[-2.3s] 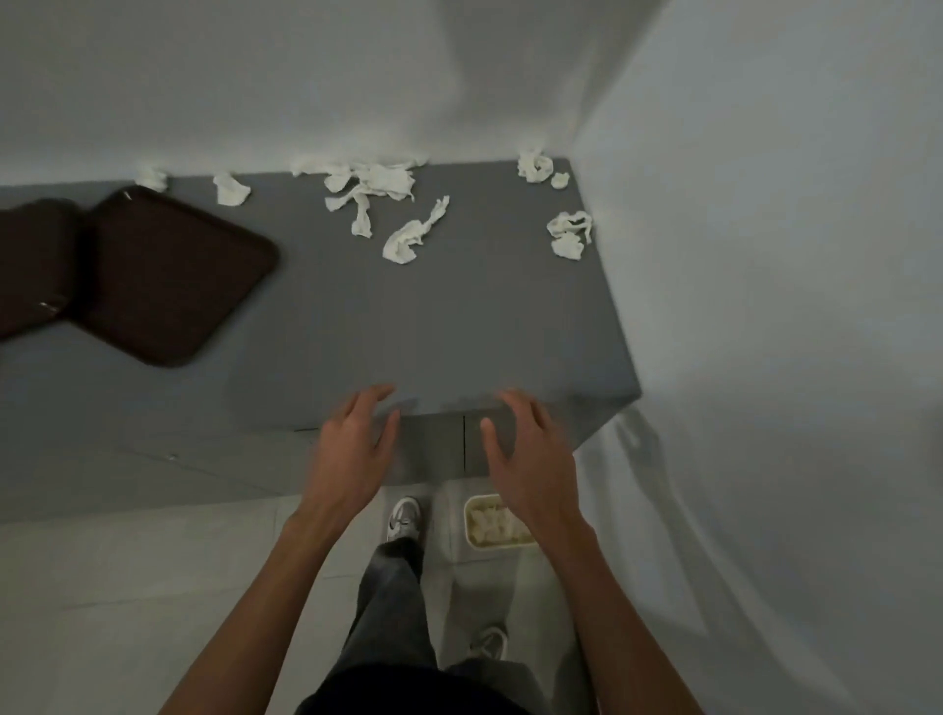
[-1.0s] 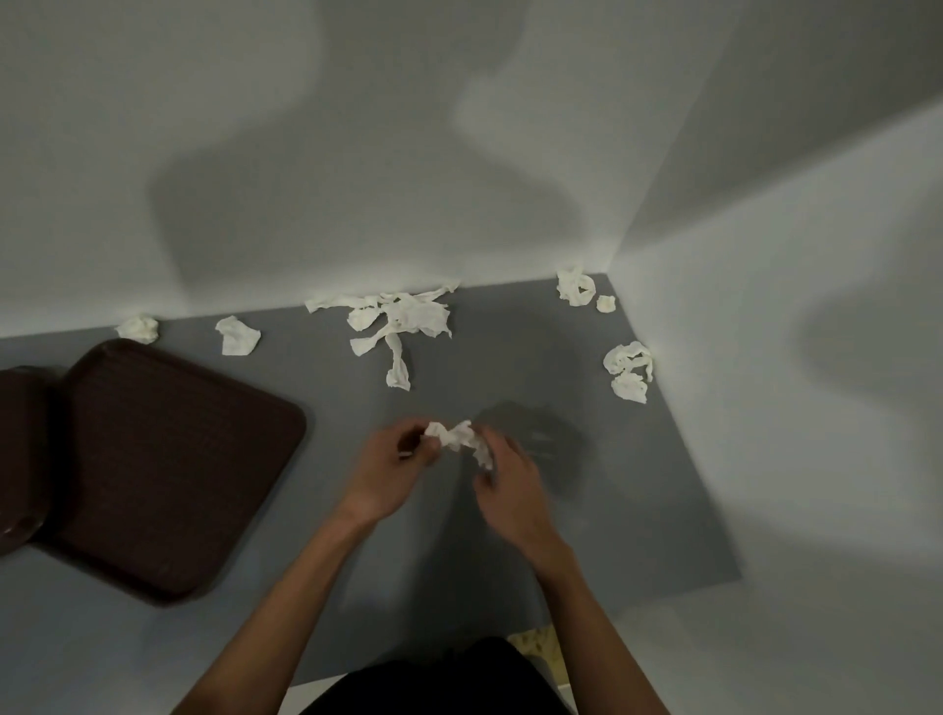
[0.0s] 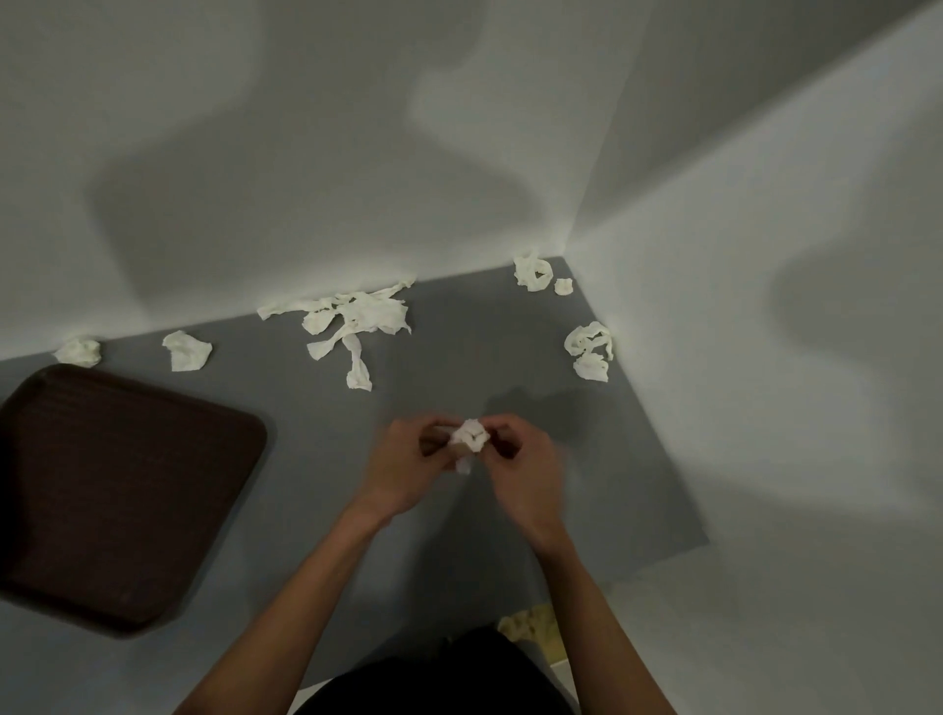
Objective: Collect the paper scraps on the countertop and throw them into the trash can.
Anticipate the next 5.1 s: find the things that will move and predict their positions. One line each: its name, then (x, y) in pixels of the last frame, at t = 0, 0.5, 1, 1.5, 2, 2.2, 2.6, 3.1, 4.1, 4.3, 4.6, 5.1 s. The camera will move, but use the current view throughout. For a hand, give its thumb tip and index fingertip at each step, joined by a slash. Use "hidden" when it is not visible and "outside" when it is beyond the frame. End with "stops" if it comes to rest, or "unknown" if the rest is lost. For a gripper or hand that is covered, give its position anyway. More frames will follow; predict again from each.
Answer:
twisted white paper scrap: (469, 438) (481, 408) (478, 449) (574, 647) outside outside (548, 667) hidden hidden hidden hidden hidden
small crumpled white paper scrap: (591, 367) (591, 367) (567, 408) (615, 582) outside outside hidden hidden hidden hidden hidden hidden
left hand: (460, 447)/(463, 430) (467, 413)/(477, 401) (464, 453)/(472, 435) (532, 602)/(540, 581) outside outside (529, 659)/(533, 648) (530, 650)/(530, 626) outside/(560, 701) (544, 682)/(538, 644) (504, 529)/(506, 505) (497, 412)/(506, 397)
right hand: (476, 439)/(475, 428) (541, 400)/(528, 389) (580, 417)/(573, 419) (625, 594)/(618, 585) outside outside (559, 644)/(563, 629) (551, 632)/(551, 629) outside/(670, 682) (669, 671)/(666, 630) (617, 521)/(618, 495) (578, 350)/(585, 335)

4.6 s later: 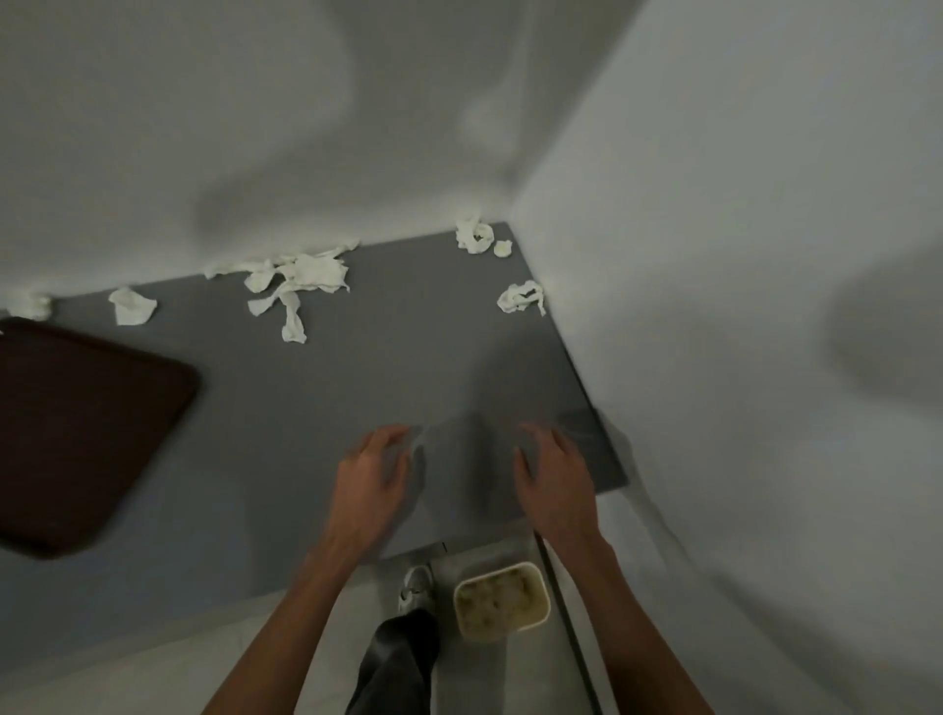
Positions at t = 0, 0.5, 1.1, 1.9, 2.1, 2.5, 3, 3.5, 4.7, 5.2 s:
curled white paper scrap: (520, 298) (512, 296) (432, 350) (375, 332) (371, 342) (389, 392) (456, 594) (478, 656) hidden hidden
tiny white paper wad: (502, 248) (502, 248) (502, 248) (499, 245) (493, 273) (485, 373) (563, 652) (547, 690) hidden hidden
left hand: (404, 457)/(408, 435) (408, 351)/(418, 337) (426, 315)/(446, 320) (370, 318)/(370, 317) (364, 330)/(360, 329) (385, 396)/(397, 390) (455, 613)/(463, 589) (482, 669)/(482, 656) (490, 614)/(494, 584) (451, 662)/(460, 615)
right hand: (517, 452)/(523, 430) (507, 304)/(517, 290) (432, 347)/(442, 333) (502, 252)/(504, 235) (496, 274)/(492, 272) (486, 371)/(488, 372) (571, 685)/(572, 657) (547, 700)/(548, 684) (517, 607)/(521, 594) (532, 656)/(543, 620)

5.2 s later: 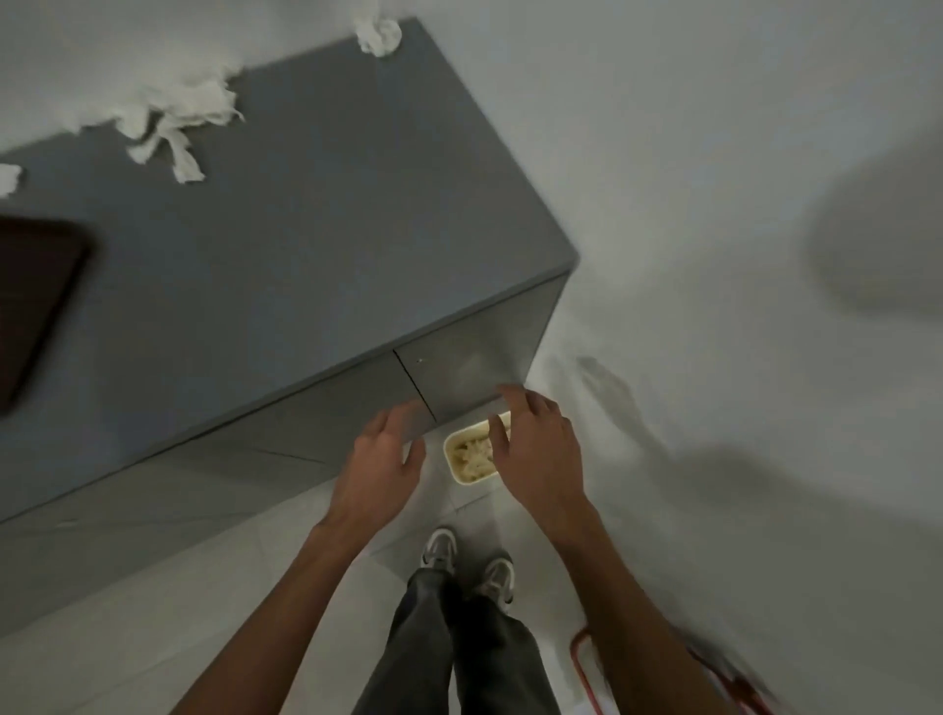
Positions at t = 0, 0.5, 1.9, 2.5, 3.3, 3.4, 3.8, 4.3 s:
white paper strip: (183, 158) (183, 158) (102, 193) (2, 67) outside outside outside (94, 250)
large torn white paper scrap: (199, 102) (199, 102) (29, 87) outside outside outside outside outside
left hand: (416, 442)/(418, 401) (202, 418)/(193, 389) (28, 235)/(2, 169) outside outside outside outside (130, 294)/(128, 278)
right hand: (494, 419)/(502, 390) (359, 389)/(366, 350) (94, 215)/(82, 214) outside outside outside (11, 153)/(8, 136) (188, 280)/(179, 283)

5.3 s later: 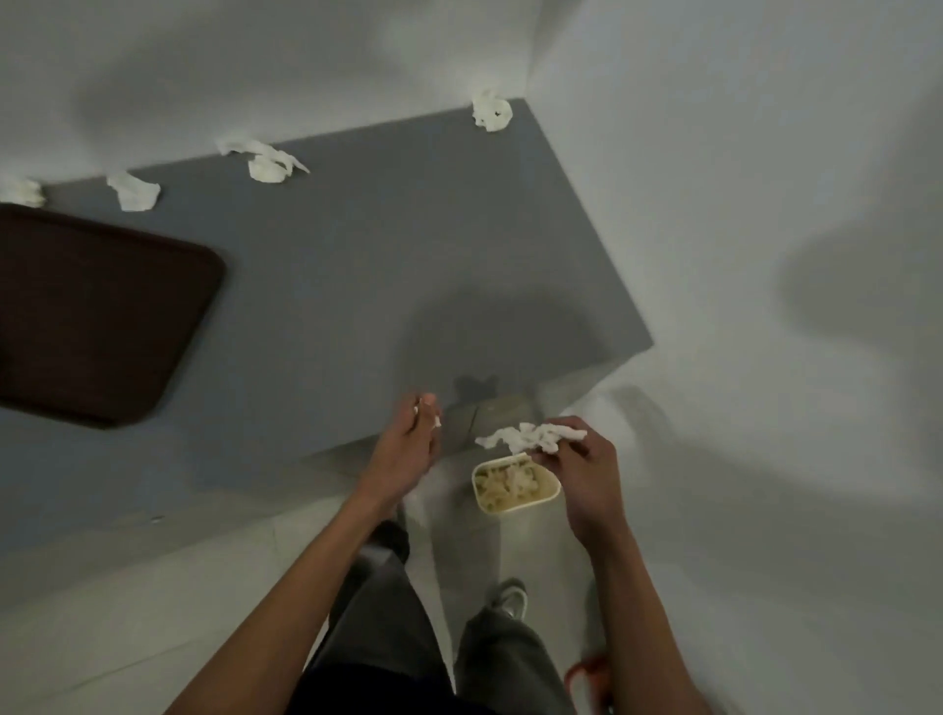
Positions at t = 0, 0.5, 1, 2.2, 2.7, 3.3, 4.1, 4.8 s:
white paper strip: (436, 420) (511, 517) (513, 494) hidden hidden hidden hidden hidden
large torn white paper scrap: (532, 436) (603, 524) (554, 489) hidden hidden hidden hidden hidden
small white paper wad: (267, 171) (267, 171) (267, 171) (267, 171) (267, 171) (267, 171) (262, 164) (269, 270)
left hand: (430, 400)/(437, 419) (512, 519)/(510, 519) (514, 496)/(510, 492) (519, 491)/(523, 458) (511, 513)/(506, 466) (334, 447)/(327, 419) (125, 267)/(133, 246) (174, 239)/(177, 207)
right hand: (544, 453)/(535, 440) (589, 528)/(579, 516) (535, 490)/(534, 484) (563, 481)/(567, 470) (609, 504)/(608, 475) (502, 412)/(503, 388) (262, 189)/(240, 161) (258, 255)/(242, 248)

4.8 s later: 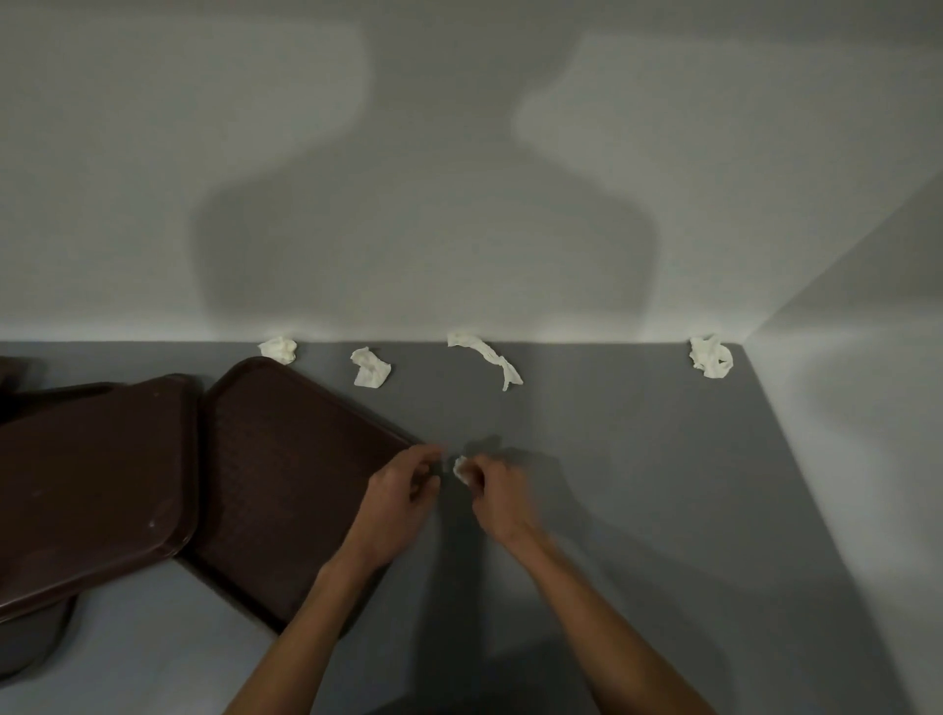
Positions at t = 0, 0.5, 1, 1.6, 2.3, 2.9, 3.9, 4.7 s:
small white paper wad: (463, 470) (399, 452) (403, 493) (555, 621) outside outside hidden hidden
thin white paper strip: (488, 352) (488, 352) (491, 401) (671, 694) outside outside hidden hidden
left hand: (431, 484)/(442, 452) (391, 452)/(401, 428) (400, 492)/(411, 479) (555, 633)/(563, 617) outside outside outside outside
right hand: (477, 483)/(463, 469) (443, 410)/(436, 399) (501, 424)/(502, 423) (681, 708)/outside outside outside outside outside

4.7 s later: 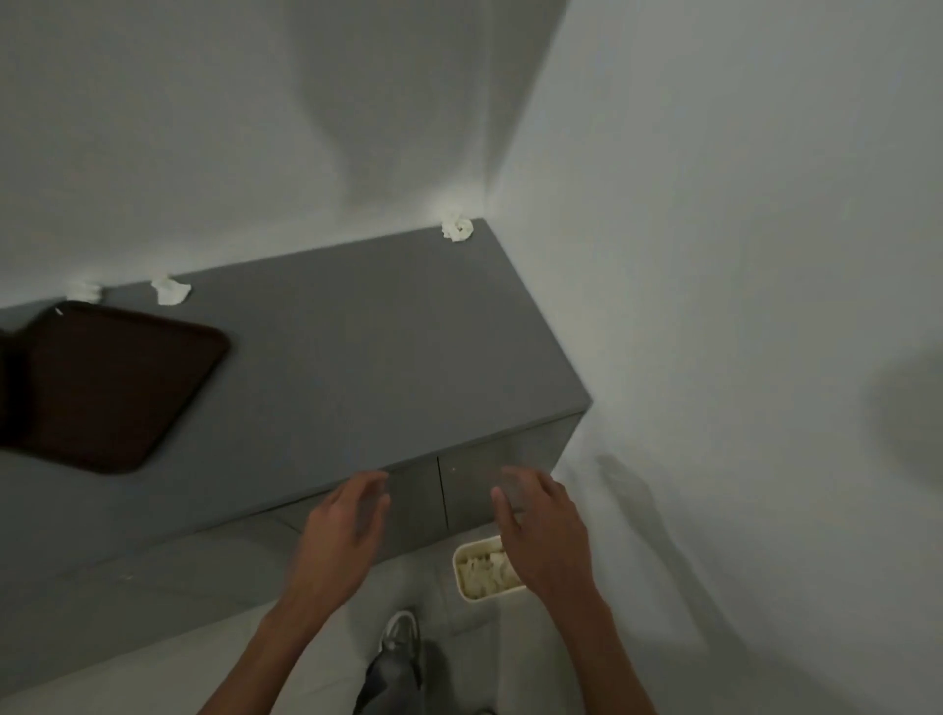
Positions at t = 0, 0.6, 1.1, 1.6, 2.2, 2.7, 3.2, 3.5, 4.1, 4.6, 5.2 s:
ring-shaped crumpled white paper: (457, 229) (457, 229) (454, 227) (422, 306) (393, 311) (338, 330) (231, 352) (167, 365) (42, 390) (185, 389) (430, 543)
folded white paper scrap: (169, 290) (169, 290) (169, 290) (169, 290) (169, 290) (169, 290) (169, 290) (169, 290) (161, 290) (283, 359) (505, 585)
left hand: (384, 498)/(386, 481) (369, 340)/(364, 335) (379, 337)/(369, 309) (378, 331)/(369, 303) (357, 294)/(393, 310) (321, 295)/(343, 302) (150, 335)/(151, 353) (44, 347)/(31, 358) (21, 384)/(39, 374) (161, 385)/(173, 377) (424, 546)/(423, 537)
right hand: (498, 491)/(504, 474) (446, 343)/(453, 337) (456, 255)/(448, 228) (428, 313)/(423, 308) (399, 295)/(397, 291) (340, 319)/(336, 305) (213, 380)/(190, 372) (163, 330)/(160, 317) (161, 297)/(162, 295) (272, 358)/(257, 349) (495, 584)/(498, 572)

